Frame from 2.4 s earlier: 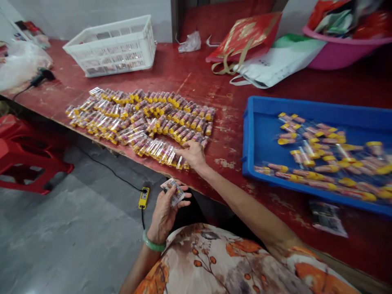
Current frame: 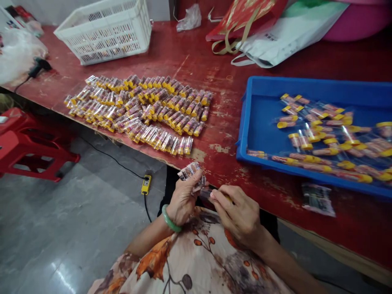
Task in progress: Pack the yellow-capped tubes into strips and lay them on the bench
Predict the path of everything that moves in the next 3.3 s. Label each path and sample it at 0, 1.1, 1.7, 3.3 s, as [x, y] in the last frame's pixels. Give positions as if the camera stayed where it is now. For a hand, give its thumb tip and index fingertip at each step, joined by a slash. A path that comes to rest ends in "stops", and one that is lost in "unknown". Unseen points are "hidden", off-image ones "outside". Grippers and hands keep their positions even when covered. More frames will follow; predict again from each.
stack of printed plastic sleeves: [190, 174] [190, 172] [190, 180] [192, 189]
yellow-capped tube: [208, 194] [207, 187] [200, 180] [203, 185]
left hand: [201, 170]/[200, 172] [205, 177]/[202, 174] [204, 185]/[202, 180] [209, 198]/[209, 193]
right hand: [218, 200]/[211, 196] [211, 196]/[208, 186] [208, 188]/[207, 186] [212, 185]/[210, 176]

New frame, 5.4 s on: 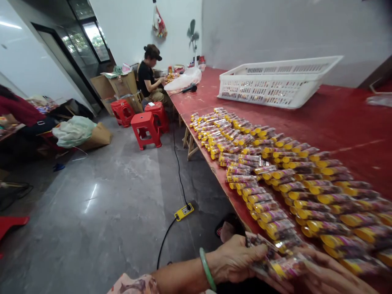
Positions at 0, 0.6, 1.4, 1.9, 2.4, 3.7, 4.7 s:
stack of printed plastic sleeves: [260, 247] [249, 215] [247, 217] [243, 209] [266, 225] [272, 234] [312, 233]
yellow-capped tube: [288, 268] [314, 256] [279, 226] [288, 224] [285, 248] [284, 254] [333, 261]
left hand: [265, 244]/[277, 249] [271, 224]/[260, 226] [263, 217]/[258, 224] [266, 216]/[260, 222] [295, 241]/[272, 241] [300, 253]/[281, 250] [343, 247]/[324, 239]

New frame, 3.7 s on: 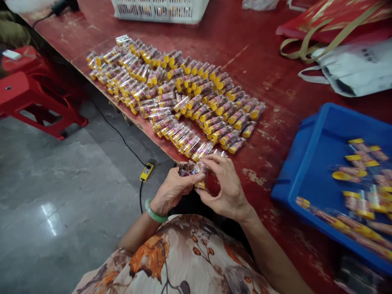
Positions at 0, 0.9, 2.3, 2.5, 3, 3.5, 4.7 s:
stack of printed plastic sleeves: [188, 170] [209, 154] [257, 194] [262, 200] [254, 199] [258, 204] [265, 217]
yellow-capped tube: [201, 176] [204, 152] stops
yellow-capped tube: hidden [352, 220] [339, 236] [282, 234] [290, 232] [304, 251] [282, 224]
left hand: [205, 174]/[197, 177] [225, 153]/[217, 152] [278, 204]/[262, 191] [285, 212]/[270, 200] [273, 205]/[261, 194] [278, 208]/[267, 200] [297, 240]/[277, 223]
right hand: [202, 184]/[202, 160] [360, 212]/[339, 203] [356, 238]/[337, 227] [289, 225]/[277, 218] [300, 227]/[289, 222] [311, 259]/[316, 256] [294, 245]/[303, 247]

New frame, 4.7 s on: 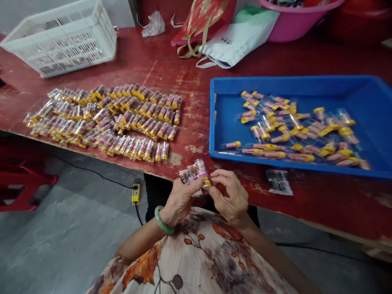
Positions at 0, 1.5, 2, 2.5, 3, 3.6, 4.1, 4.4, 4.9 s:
stack of printed plastic sleeves: [189, 176] [135, 166] [144, 173] [138, 175] [170, 174] [174, 173] [173, 171] [174, 174] [173, 175]
yellow-capped tube: [203, 174] [165, 154] [164, 148] [164, 152] stops
yellow-capped tube: [232, 145] [232, 145] [232, 145] [232, 145] [237, 134] [206, 174] [199, 186] [203, 191] [201, 187]
left hand: [205, 179]/[201, 176] [139, 158]/[144, 162] [144, 166]/[148, 166] [141, 166]/[143, 166] [176, 170]/[177, 169] [182, 170]/[181, 167] [182, 167]/[181, 163] [180, 167]/[178, 165] [180, 167]/[178, 170]
right hand: [212, 183]/[211, 181] [163, 157]/[160, 155] [161, 150]/[159, 142] [175, 144]/[176, 139] [238, 133]/[243, 130] [217, 169]/[212, 165] [208, 191]/[205, 185] [213, 198]/[210, 191] [212, 201]/[213, 191]

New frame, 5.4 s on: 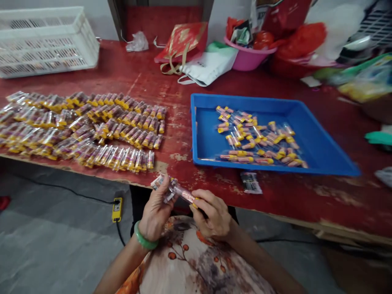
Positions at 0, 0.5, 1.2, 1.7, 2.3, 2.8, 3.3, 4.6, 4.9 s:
stack of printed plastic sleeves: [164, 185] [165, 185] [165, 187] [169, 191] [169, 191] [169, 194] [166, 196] [128, 193] [155, 193]
yellow-capped tube: [186, 195] [188, 197] [179, 188] [180, 189] [182, 190] [181, 191] [177, 191] hidden hidden
left hand: [169, 176]/[168, 177] [172, 178]/[171, 179] [183, 189]/[181, 185] [185, 196]/[183, 191] [185, 198]/[184, 191] [185, 202]/[184, 195] [185, 205]/[183, 199] [136, 188]/[139, 185] [166, 190]/[164, 187]
right hand: [196, 207]/[192, 202] [194, 209]/[195, 202] [181, 198]/[188, 187] [177, 200]/[185, 185] [194, 202]/[186, 196] [192, 204]/[185, 200] [181, 187]/[179, 175] [169, 110]/[171, 112] [218, 127]/[220, 123]

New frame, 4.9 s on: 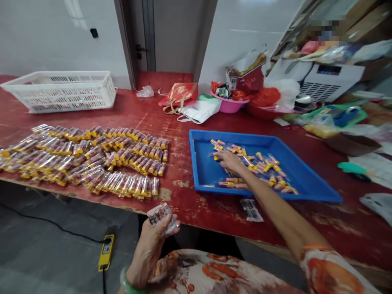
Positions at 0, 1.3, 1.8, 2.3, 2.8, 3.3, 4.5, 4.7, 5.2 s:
stack of printed plastic sleeves: [162, 218] [178, 242] [161, 221] [163, 219] [166, 219] [171, 222] [160, 220] [163, 221] [164, 219]
yellow-capped tube: hidden [204, 242] [193, 229] [189, 226] [182, 221] [184, 218] [172, 215] [174, 216] [176, 216]
left hand: [174, 215]/[170, 213] [193, 239]/[187, 231] [169, 213]/[165, 212] [172, 212]/[169, 210] [181, 220]/[178, 212] [186, 223]/[184, 219] [174, 217]/[173, 212] [175, 217]/[175, 215] [176, 216]/[176, 214]
right hand: [215, 157]/[216, 154] [190, 231]/[190, 233] [199, 231]/[200, 224] [190, 236]/[196, 229] [193, 236]/[193, 218] [188, 231]/[191, 216] [190, 226]/[187, 222] [189, 225]/[183, 219] [188, 228]/[181, 221]

